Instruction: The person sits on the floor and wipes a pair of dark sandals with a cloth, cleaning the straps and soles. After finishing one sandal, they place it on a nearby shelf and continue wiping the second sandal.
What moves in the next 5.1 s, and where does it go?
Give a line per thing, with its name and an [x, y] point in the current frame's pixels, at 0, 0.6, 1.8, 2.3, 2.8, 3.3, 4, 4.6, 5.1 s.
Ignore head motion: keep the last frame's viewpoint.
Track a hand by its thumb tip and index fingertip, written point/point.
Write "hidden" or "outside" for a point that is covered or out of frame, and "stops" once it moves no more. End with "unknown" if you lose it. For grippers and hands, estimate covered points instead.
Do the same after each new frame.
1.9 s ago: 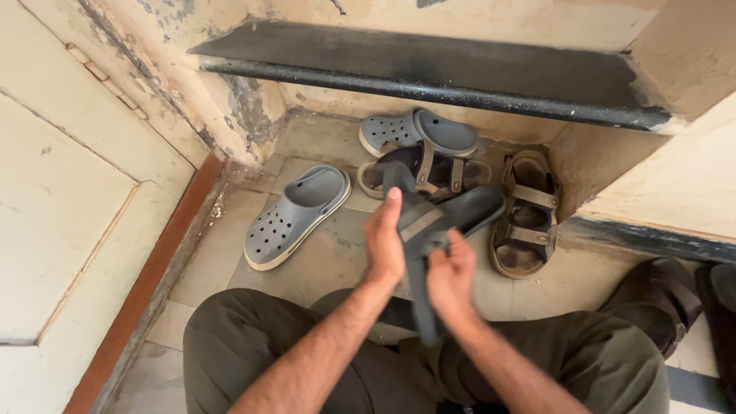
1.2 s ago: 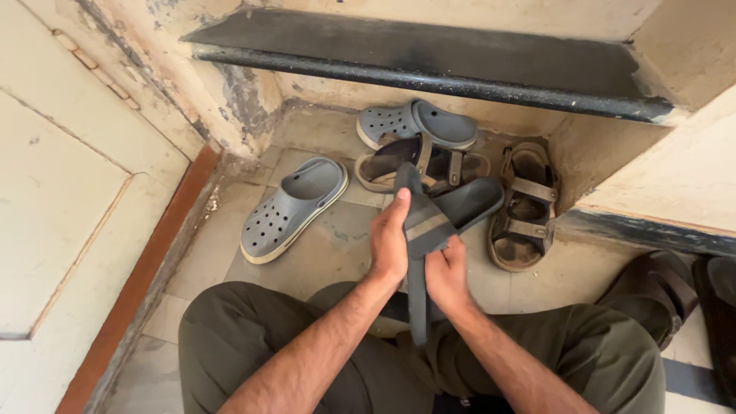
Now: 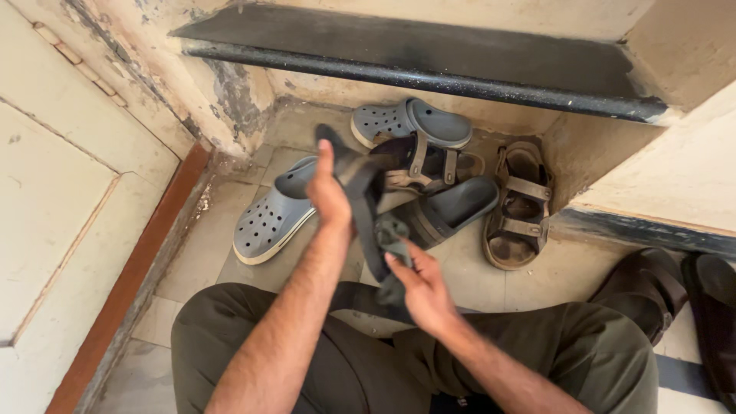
dark slide sandal with striped strap: [361, 205] [385, 218] [368, 205] [349, 196] [363, 203] [354, 181] [604, 119] [635, 62] [635, 62]
dark slide sandal with striped strap: [439, 215] [439, 215] [439, 215] [439, 215] [439, 215] [439, 215] [457, 203] [463, 197] [439, 209]
dark green cloth: [393, 247] [405, 235] [385, 251] [381, 257] [395, 252] [394, 288] stops
left hand: [326, 148]/[348, 154] [360, 163]/[370, 168] [352, 155]/[348, 159] [317, 145]/[334, 158] [315, 144]/[341, 151] [278, 144]/[319, 130] [453, 223]/[448, 188] [434, 240]/[450, 198] [414, 232]/[428, 222]
right hand: [393, 255]/[384, 240] [404, 247]/[398, 227] [385, 281]/[382, 233] [387, 291]/[368, 243] [394, 260]/[384, 253] [387, 264]/[418, 195] [571, 177]/[666, 176] [610, 118]/[705, 92] [492, 203]/[487, 195]

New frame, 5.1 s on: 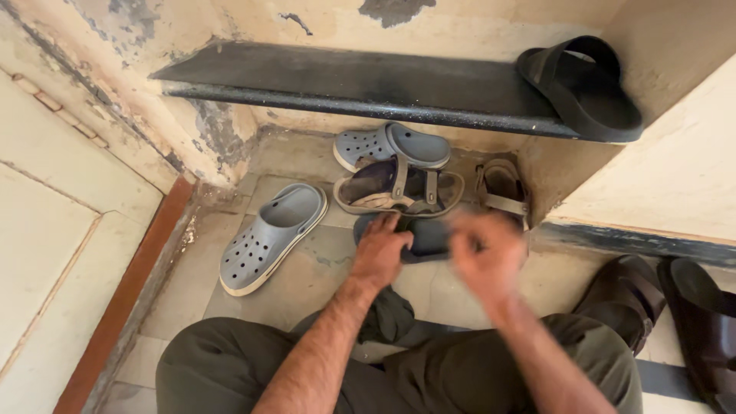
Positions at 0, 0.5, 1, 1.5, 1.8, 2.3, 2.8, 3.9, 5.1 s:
dark slide sandal with striped strap: [412, 238] [403, 256] [391, 257] [370, 266] [374, 258] [372, 244] [354, 234] [358, 262] [368, 253]
dark green cloth: [385, 316] [375, 309] [406, 284] [404, 313] [414, 268] [381, 224] [395, 228] [399, 228] [388, 234]
left hand: [395, 258]/[408, 247] [398, 262]/[373, 223] [388, 274]/[384, 231] [368, 240]/[369, 249] [390, 249]/[394, 252] [368, 220]/[395, 215] [360, 216]/[403, 215] [384, 241]/[412, 233] [424, 262]/[425, 278]
right hand: [463, 228]/[456, 221] [370, 338]/[362, 332] [410, 235]/[414, 226] [431, 305]/[418, 262] [437, 244]/[438, 232] [389, 253]/[398, 229] [408, 259]/[380, 227] [397, 251]/[393, 240] [406, 262]/[394, 237]

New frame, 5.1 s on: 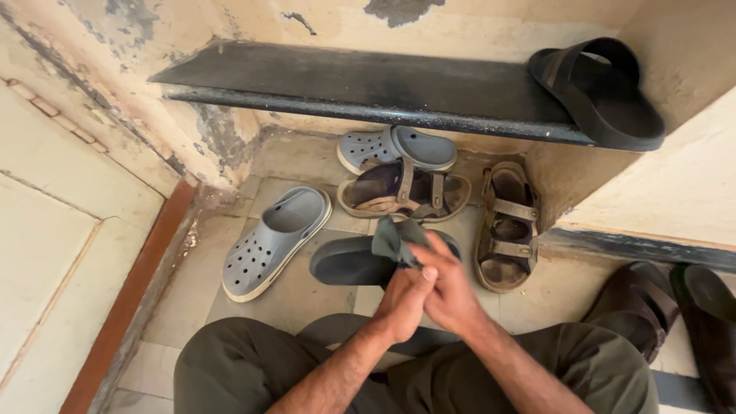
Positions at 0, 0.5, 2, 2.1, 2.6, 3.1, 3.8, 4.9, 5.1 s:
dark slide sandal with striped strap: [377, 260] [380, 248] [378, 253] [374, 255] [373, 255] [374, 258] [379, 253] [375, 249] [390, 245]
dark green cloth: [398, 239] [422, 220] [435, 214] [421, 217] [431, 218] [435, 213] [416, 227] [397, 243] [444, 202]
left hand: [434, 267]/[434, 283] [438, 276]/[424, 220] [413, 267]/[418, 226] [405, 259]/[411, 226] [398, 257]/[411, 233] [401, 250]/[416, 230] [419, 258]/[426, 254] [414, 261]/[413, 247] [428, 256]/[420, 272]
right hand: [417, 269]/[404, 243] [426, 250]/[408, 225] [430, 219]/[435, 194] [417, 237]/[416, 210] [432, 232]/[425, 203] [437, 235]/[419, 203] [434, 253]/[411, 217] [417, 266]/[389, 240] [449, 225]/[438, 193]

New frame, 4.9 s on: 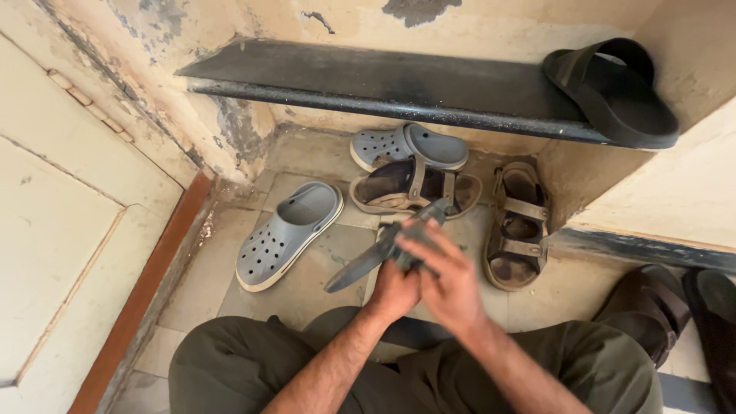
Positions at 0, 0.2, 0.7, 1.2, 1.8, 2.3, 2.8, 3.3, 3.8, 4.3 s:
dark slide sandal with striped strap: [386, 247] [401, 244] [394, 248] [398, 244] [390, 243] [393, 235] [394, 234] [398, 239] [396, 239] [400, 222]
dark green cloth: [409, 241] [458, 203] [441, 210] [459, 199] [446, 206] [456, 201] [471, 215] [475, 209] [474, 214] [470, 232]
left hand: [424, 261]/[424, 247] [439, 257]/[430, 272] [433, 253]/[431, 262] [439, 252]/[435, 260] [430, 252]/[436, 252] [414, 242]/[427, 232] [402, 234]/[417, 223] [407, 233]/[425, 224] [411, 235]/[431, 229] [389, 214]/[404, 205]
right hand: [428, 266]/[401, 238] [461, 226]/[451, 193] [454, 231]/[441, 201] [464, 219]/[453, 190] [457, 235]/[442, 204] [470, 227]/[472, 190] [467, 231]/[485, 197] [467, 230]/[470, 190] [471, 233]/[462, 200] [465, 226]/[480, 205]

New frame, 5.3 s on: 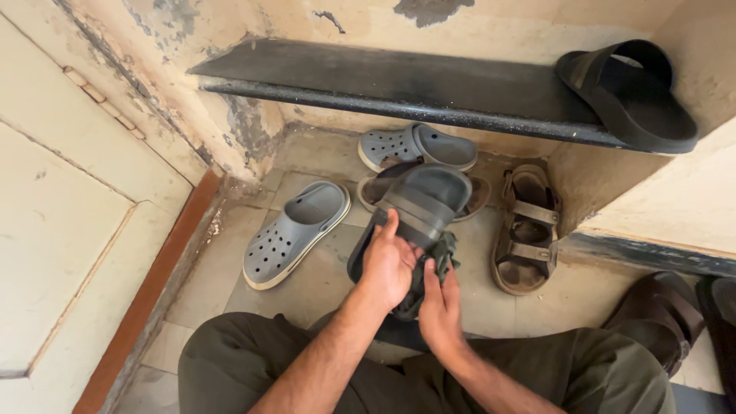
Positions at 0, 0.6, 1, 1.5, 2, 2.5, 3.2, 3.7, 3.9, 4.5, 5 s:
dark slide sandal with striped strap: [411, 219] [420, 233] [421, 243] [421, 258] [404, 259] [398, 253] [401, 253] [403, 251] [414, 253] [405, 243] [406, 229]
dark green cloth: [431, 267] [469, 233] [442, 232] [483, 201] [440, 234] [442, 222] [387, 275] [424, 248] [474, 208] [437, 242] [467, 238]
left hand: [392, 213]/[402, 212] [428, 235]/[438, 227] [403, 232]/[450, 238] [472, 308]/[457, 246] [428, 300]/[440, 260] [424, 296]/[429, 258] [435, 300]/[444, 248] [436, 305]/[447, 262] [447, 318]/[444, 268] [452, 300]/[455, 241] [401, 222]/[437, 226]
right hand: [437, 264]/[429, 256] [458, 235]/[472, 213] [444, 253]/[456, 221] [486, 213]/[484, 184] [446, 240]/[438, 218] [443, 246]/[436, 225] [409, 286]/[401, 267] [441, 272]/[428, 233] [480, 214]/[479, 181] [442, 262]/[443, 227] [468, 236]/[472, 204]

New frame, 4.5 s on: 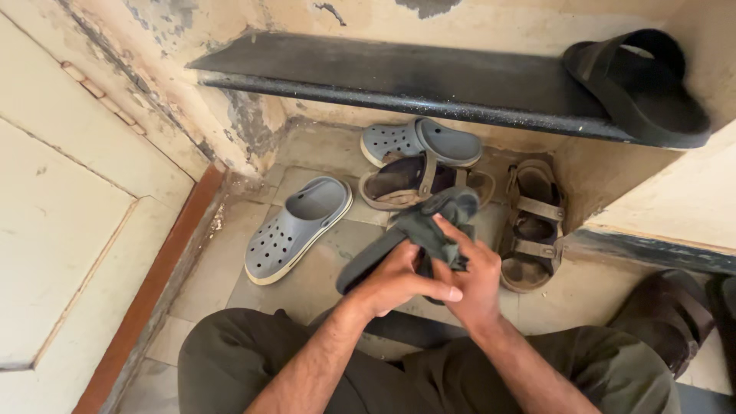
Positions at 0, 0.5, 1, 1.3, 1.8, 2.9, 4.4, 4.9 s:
dark slide sandal with striped strap: [405, 239] [406, 225] [416, 203] [417, 230] [418, 229] [424, 230] [426, 239] [426, 240]
dark green cloth: [437, 238] [467, 233] [447, 264] [485, 202] [439, 253] [434, 260] [422, 319] [412, 306]
left hand: [452, 296]/[455, 237] [401, 218]/[437, 222] [363, 203]/[421, 198] [427, 226]/[444, 236] [382, 212]/[408, 212] [410, 229]/[394, 198] [416, 239]/[396, 237] [417, 244]/[399, 242]
right hand: [442, 258]/[443, 223] [468, 232]/[472, 199] [452, 231]/[453, 236] [488, 226]/[487, 192] [428, 264]/[432, 251] [444, 262]/[446, 255] [427, 326]/[422, 301] [420, 315]/[419, 286]

